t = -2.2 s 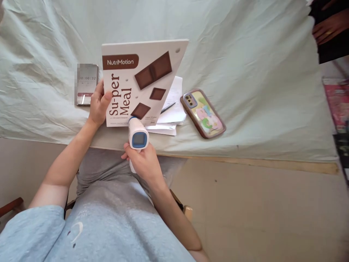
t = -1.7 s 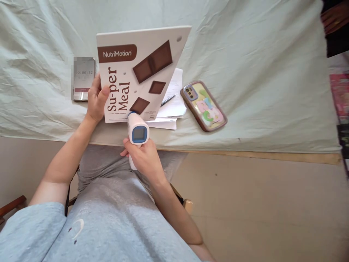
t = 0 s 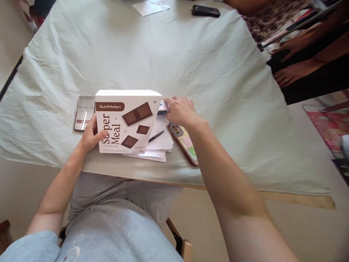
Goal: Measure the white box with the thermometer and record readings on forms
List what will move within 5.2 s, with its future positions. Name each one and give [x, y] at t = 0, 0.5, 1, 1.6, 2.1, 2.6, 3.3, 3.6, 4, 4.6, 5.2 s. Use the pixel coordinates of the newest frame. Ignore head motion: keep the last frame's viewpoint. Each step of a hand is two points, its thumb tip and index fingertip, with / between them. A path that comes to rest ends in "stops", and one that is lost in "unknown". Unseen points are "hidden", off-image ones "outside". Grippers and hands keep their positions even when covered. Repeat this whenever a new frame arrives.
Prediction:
white Super Meal box: [127, 122] [134, 93] [131, 92] [131, 92] [131, 92] [131, 92] [131, 92] [131, 92] [131, 92] [117, 92] [133, 125]
white and blue infrared thermometer: [163, 108] [171, 108] [171, 108] [171, 108] [171, 108] [171, 108] [171, 108] [171, 108] [171, 108] [171, 108] [174, 110]
black pen: [156, 136] [146, 144] [184, 142] [169, 139] [167, 139] [167, 139] [167, 137] [170, 137] [153, 137] [154, 129] [163, 130]
left hand: [109, 134]/[108, 120] [114, 112]/[110, 91] [96, 114]/[85, 100] [130, 148]/[136, 145] [130, 149]/[137, 146] [130, 148]/[137, 145] [130, 149]/[137, 146] [130, 148]/[136, 146] [102, 116]/[87, 91] [101, 97]/[99, 87] [109, 118]/[112, 111]
right hand: [169, 112]/[161, 108] [161, 136]/[155, 138] [149, 132]/[146, 138] [144, 136]/[150, 143] [144, 137]/[151, 144] [145, 136]/[152, 144] [147, 136]/[152, 143] [147, 135]/[153, 143] [168, 131]/[161, 130] [161, 132]/[161, 133] [176, 119]/[176, 104]

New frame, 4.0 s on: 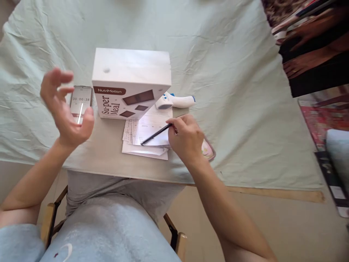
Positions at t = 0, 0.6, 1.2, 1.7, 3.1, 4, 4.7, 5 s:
white Super Meal box: [131, 82] [116, 79] [134, 120] [134, 121] [137, 119] [138, 118] [135, 114] [134, 40]
white and blue infrared thermometer: [176, 101] [176, 101] [178, 102] [191, 86] [135, 172] [136, 172] [204, 110] [181, 99]
black pen: [156, 134] [157, 124] [168, 126] stops
left hand: [97, 110]/[77, 76] [97, 86]/[93, 72] [106, 113]/[110, 103] [103, 130]/[108, 110] [104, 134]/[109, 105] [105, 134]/[111, 106] [111, 133]/[108, 104] [108, 97]/[96, 62]
right hand: [171, 126]/[163, 125] [163, 126]/[162, 128] [179, 112]/[180, 96] [181, 109]/[183, 99] [120, 170]/[124, 173] [121, 170]/[125, 175] [201, 119]/[199, 117] [186, 108]/[181, 96]

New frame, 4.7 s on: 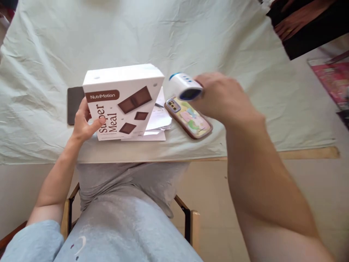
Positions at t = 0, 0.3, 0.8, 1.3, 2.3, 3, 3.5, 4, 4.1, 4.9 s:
white Super Meal box: [123, 102] [106, 38] [108, 53] [105, 58] [105, 58] [102, 67] [118, 75] [123, 78] stops
white and blue infrared thermometer: [186, 87] [166, 83] [164, 81] [172, 88] stops
black pen: [159, 106] [159, 106] [159, 106] [143, 99] [153, 138] [164, 150] [148, 164] [152, 169] [154, 169] [154, 150]
stack of paper forms: [156, 122] [156, 122] [156, 122] [156, 122] [142, 111] [146, 121] [132, 136] stops
left hand: [104, 123]/[98, 99] [94, 90]/[80, 63] [96, 76]/[85, 52] [88, 83]/[70, 60] [130, 142]/[129, 137] [95, 84]/[89, 63] [110, 95]/[99, 73] [112, 105]/[98, 78] [109, 109]/[92, 84] [128, 151]/[130, 142]
right hand: [187, 96]/[186, 95] [175, 90]/[169, 80] [170, 87]/[161, 80] [155, 105]/[151, 105] [149, 134]/[143, 134] [159, 145]/[150, 145] [144, 157]/[136, 157] [142, 166]/[137, 160] [145, 165]/[139, 156] [146, 141]/[143, 138]

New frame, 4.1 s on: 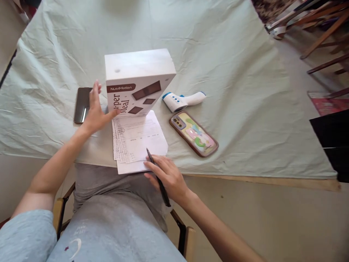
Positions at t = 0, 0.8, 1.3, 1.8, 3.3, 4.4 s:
black pen: [158, 178] [169, 161] [163, 160] [160, 156] [162, 157] [170, 152]
left hand: [118, 111]/[105, 85] [131, 156]/[134, 147] [127, 167]/[132, 163] [130, 168]/[132, 163] [130, 168]/[133, 162] [136, 173]/[133, 162]
right hand: [148, 172]/[142, 163] [152, 148]/[149, 145] [136, 148]/[138, 153] [132, 147]/[138, 154] [136, 147]/[143, 155] [140, 144]/[147, 153]

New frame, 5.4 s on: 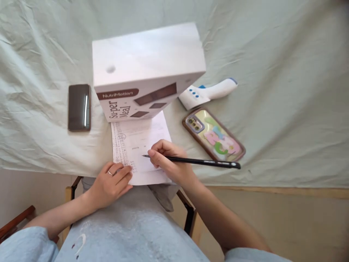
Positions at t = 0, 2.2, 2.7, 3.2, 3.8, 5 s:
white Super Meal box: [147, 71] [130, 110] [133, 108] [135, 112] [134, 112] [132, 70]
white and blue infrared thermometer: [206, 93] [196, 91] [290, 128] [150, 157] hidden [173, 104]
black pen: [193, 161] [159, 161] [159, 161] [159, 161] [159, 161] [158, 144]
left hand: [133, 181]/[131, 174] [100, 110]/[106, 101] [102, 110]/[108, 102] [101, 114]/[106, 99] [102, 114]/[106, 98] [105, 114]/[90, 70]
right hand: [147, 148]/[153, 156] [200, 106]/[191, 91] [205, 140]/[209, 127] [139, 166]/[139, 166] unknown

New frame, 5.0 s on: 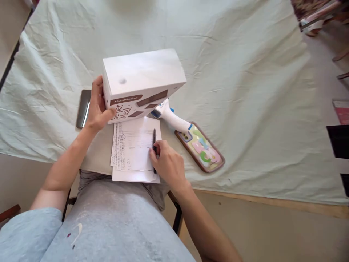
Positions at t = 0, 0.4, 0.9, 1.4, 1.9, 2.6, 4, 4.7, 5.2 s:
white Super Meal box: [142, 84] [134, 84] [134, 84] [134, 84] [134, 84] [134, 84] [134, 84] [136, 105] [133, 114]
black pen: [154, 148] [158, 153] [161, 163] [157, 167] [154, 168] [156, 169] [141, 151] [138, 150] [157, 148]
left hand: [117, 114]/[109, 80] [107, 114]/[93, 87] [127, 167]/[128, 166] [126, 167]/[128, 165] [126, 167]/[128, 165] [127, 167]/[127, 166] [116, 156]/[116, 146] [113, 112]/[110, 108] [111, 121]/[112, 113]
right hand: [152, 149]/[152, 149] [155, 151]/[150, 144] [145, 152]/[144, 155] [131, 154]/[138, 162] [131, 155]/[138, 164] [132, 154]/[138, 164] [160, 150]/[153, 144] [157, 151]/[151, 150] [171, 130]/[170, 119]

